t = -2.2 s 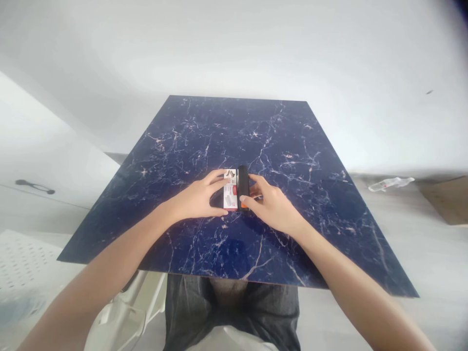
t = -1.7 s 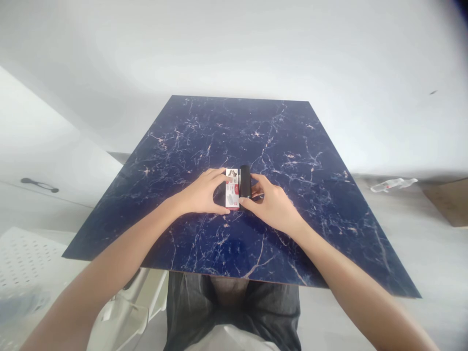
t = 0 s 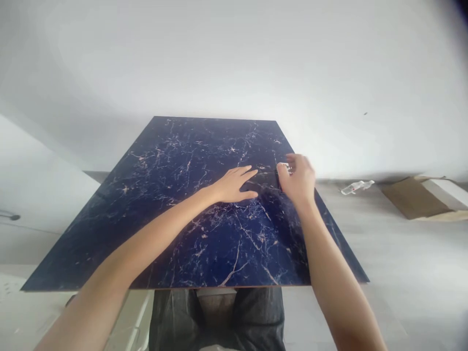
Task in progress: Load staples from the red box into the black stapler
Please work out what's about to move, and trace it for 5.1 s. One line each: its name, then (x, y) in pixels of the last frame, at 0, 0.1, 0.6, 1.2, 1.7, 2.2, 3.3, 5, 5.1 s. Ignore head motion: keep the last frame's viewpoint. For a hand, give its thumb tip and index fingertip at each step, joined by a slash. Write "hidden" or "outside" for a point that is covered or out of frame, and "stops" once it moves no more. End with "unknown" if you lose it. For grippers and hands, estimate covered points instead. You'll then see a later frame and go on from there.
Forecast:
black stapler with orange button: (295, 176) (298, 176) (298, 176) (298, 176) (298, 176) (298, 176) (297, 172) (150, 178) (150, 178)
red and white staple box: (284, 182) (287, 182) (287, 182) (287, 182) (287, 182) (287, 182) (287, 182) (139, 194) (139, 197)
red and white staple box: (285, 190) (288, 190) (288, 190) (288, 190) (288, 190) (288, 190) (288, 190) (140, 200) (140, 201)
left hand: (259, 197)/(259, 172) (245, 203)/(247, 182) (225, 219)/(226, 191) (223, 215)/(226, 191) (223, 215)/(226, 191) (224, 215)/(226, 192) (223, 214)/(226, 193) (154, 194)/(147, 181) (153, 197)/(150, 185)
right hand: (280, 167)/(283, 158) (251, 182)/(252, 165) (209, 234)/(209, 189) (210, 228)/(208, 192) (210, 227)/(208, 192) (210, 227)/(209, 192) (288, 172)/(299, 175) (165, 175)/(154, 172) (166, 175)/(156, 174)

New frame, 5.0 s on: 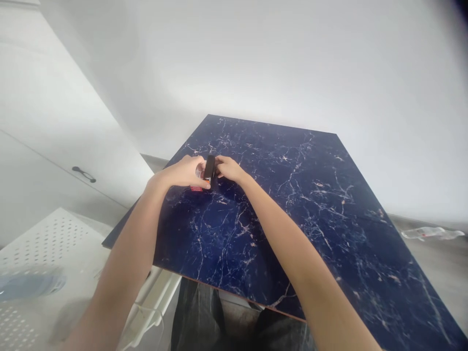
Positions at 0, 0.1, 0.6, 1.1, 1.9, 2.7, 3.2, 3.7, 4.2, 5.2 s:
black stapler with orange button: (211, 171) (210, 171) (207, 171) (207, 170) (206, 169) (210, 163) (208, 166) (213, 154) (213, 154) (204, 164)
red and white staple box: (197, 183) (197, 186) (183, 179) (183, 179) hidden hidden (187, 172) (219, 169) (216, 181) (205, 180)
red and white staple box: (197, 189) (196, 190) hidden hidden hidden hidden hidden (179, 177) (191, 173) (188, 173)
left hand: (210, 187)/(204, 173) (209, 189)/(205, 177) (195, 177)/(196, 177) (197, 179)/(198, 174) (201, 179)/(200, 176) (208, 167)/(203, 170) (187, 181)/(193, 168) (225, 173)/(218, 166) (195, 181)/(193, 173) (189, 176)/(193, 171)
right hand: (218, 170)/(208, 165) (219, 170)/(209, 167) (222, 172)/(216, 171) (224, 168)/(217, 167) (234, 160)/(231, 161) (220, 165)/(220, 168) (225, 165)/(218, 153) (234, 168)/(228, 160) (222, 175)/(219, 160) (218, 171)/(218, 154)

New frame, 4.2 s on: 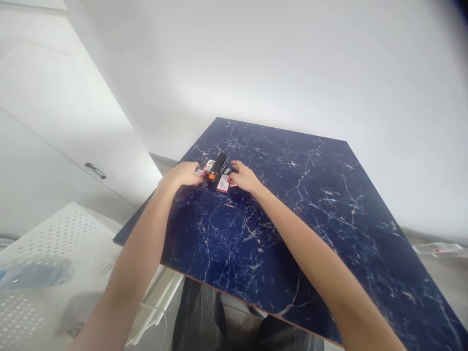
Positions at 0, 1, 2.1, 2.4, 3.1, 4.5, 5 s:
red and white staple box: (224, 183) (213, 181) stops
right hand: (229, 177)/(228, 163) (226, 173)/(226, 157) (235, 176)/(231, 161) (265, 206)/(258, 190) (298, 220)/(286, 214) (274, 248)/(274, 212) (274, 247)/(274, 212)

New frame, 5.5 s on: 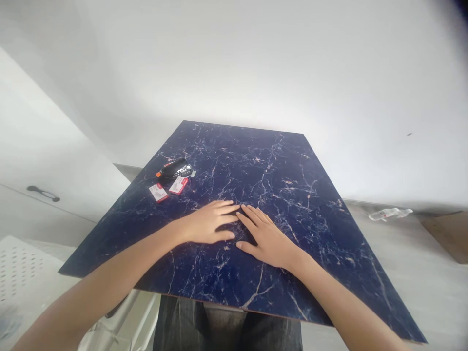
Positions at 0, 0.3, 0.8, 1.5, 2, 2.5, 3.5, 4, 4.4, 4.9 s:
black stapler with orange button: (173, 171) (174, 169) (191, 174) (233, 212) (225, 203) (225, 204) (225, 204) (225, 205) (227, 204) (246, 206)
red and white staple box: (179, 184) (179, 184) (188, 192) (224, 232) (223, 231) (223, 231) (223, 231) (223, 231) (223, 231) (226, 239)
red and white staple box: (159, 192) (159, 192) (173, 201) (206, 239) stops
strip of silver staples: (193, 174) (193, 174) (203, 183) (240, 226) (240, 226) (246, 223) (252, 208) (254, 208) hidden hidden
left hand: (232, 231)/(241, 215) (178, 172)/(173, 154) (193, 181)/(193, 169) (222, 224)/(227, 210) (215, 210)/(219, 203) (214, 210)/(219, 202) (216, 211)/(222, 202) (215, 212)/(222, 202) (216, 212)/(219, 205) (231, 228)/(242, 203)
right hand: (237, 245)/(236, 212) (238, 245)/(235, 214) (238, 245)/(234, 215) (254, 219)/(250, 214) (267, 211)/(261, 209) (249, 223)/(246, 224) (256, 211)/(254, 210) (267, 203)/(265, 204) (253, 229)/(255, 223) (251, 215)/(253, 201)

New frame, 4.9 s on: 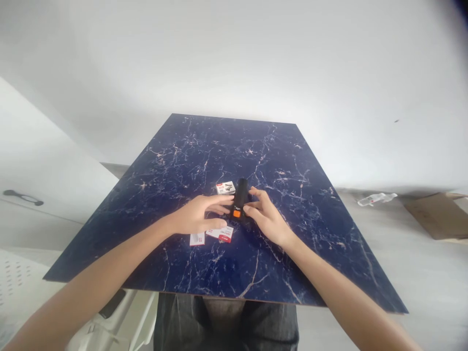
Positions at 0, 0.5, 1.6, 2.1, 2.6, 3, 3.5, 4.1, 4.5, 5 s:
red and white staple box: (221, 233) (213, 212) (228, 213) (229, 225) stops
red and white staple box: (197, 238) (197, 238) (197, 238) (195, 233) (226, 214) stops
left hand: (225, 222)/(236, 196) (216, 222)/(221, 208) (223, 226)/(227, 225) (200, 251)/(210, 224) (228, 227)/(234, 205) (230, 226)/(237, 202) (230, 216)/(234, 197) (218, 193)/(220, 187) (211, 200)/(228, 194) (222, 229)/(232, 193)
right hand: (245, 208)/(247, 194) (240, 217)/(244, 186) (239, 225)/(242, 189) stops

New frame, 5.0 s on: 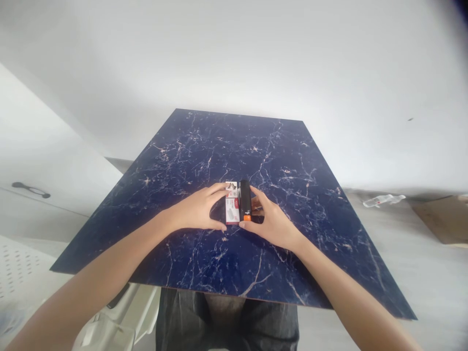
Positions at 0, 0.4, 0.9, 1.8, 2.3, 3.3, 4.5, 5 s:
black stapler with orange button: (246, 199) (246, 199) (246, 200) (308, 181) (348, 180) (345, 185) stops
red and white staple box: (233, 223) hidden hidden (296, 198) (332, 198) stops
red and white staple box: (233, 210) (232, 210) (233, 210) (296, 189) (334, 190) (328, 190) stops
small white box with product picture: (231, 188) (231, 189) (231, 189) (295, 174) (331, 174) (320, 176) stops
left hand: (225, 227)/(236, 191) (226, 224)/(236, 195) (226, 224)/(236, 195) (290, 203)/(296, 180) (327, 204)/(336, 177) (232, 197)/(235, 182) (236, 218)/(243, 192) unknown
right hand: (242, 224)/(245, 186) (243, 223)/(245, 187) (244, 227)/(246, 186) (298, 196)/(309, 168) (334, 195)/(345, 172) (244, 206)/(244, 179) (242, 217)/(239, 192) (242, 217)/(238, 195)

